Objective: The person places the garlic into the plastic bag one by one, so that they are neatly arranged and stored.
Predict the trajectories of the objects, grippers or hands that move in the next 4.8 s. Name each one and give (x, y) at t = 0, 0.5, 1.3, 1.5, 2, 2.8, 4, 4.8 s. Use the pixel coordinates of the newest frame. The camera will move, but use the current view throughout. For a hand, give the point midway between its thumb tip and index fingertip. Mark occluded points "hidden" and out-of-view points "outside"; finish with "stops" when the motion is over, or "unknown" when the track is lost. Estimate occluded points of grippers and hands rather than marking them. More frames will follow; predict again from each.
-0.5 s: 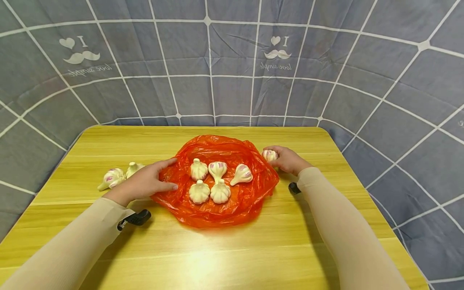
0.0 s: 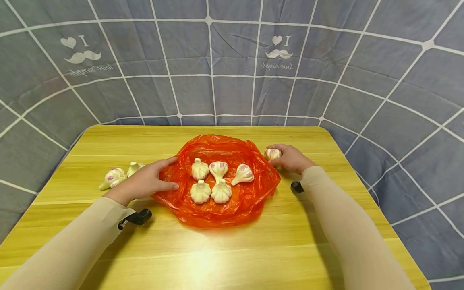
purple-streaked garlic bulb: (273, 154) (278, 135) (246, 150) (242, 156) (237, 168) (239, 178) (238, 183) (238, 182)
left hand: (176, 172) (177, 169) (183, 164) (183, 163) (181, 165) (184, 171) stops
right hand: (265, 156) (269, 136) (239, 153) (235, 160) (230, 171) (233, 181) (232, 187) (233, 186)

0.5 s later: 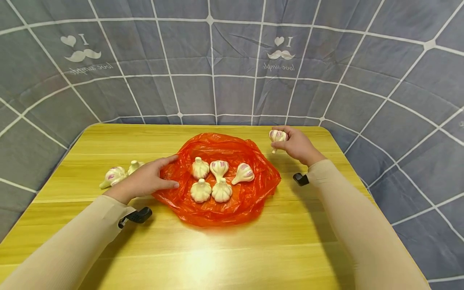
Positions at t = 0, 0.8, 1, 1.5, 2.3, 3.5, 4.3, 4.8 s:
purple-streaked garlic bulb: (278, 137) (247, 152) (243, 158) (237, 170) (239, 179) stops
right hand: (269, 138) (239, 155) (235, 162) (230, 173) (233, 183) (231, 189) stops

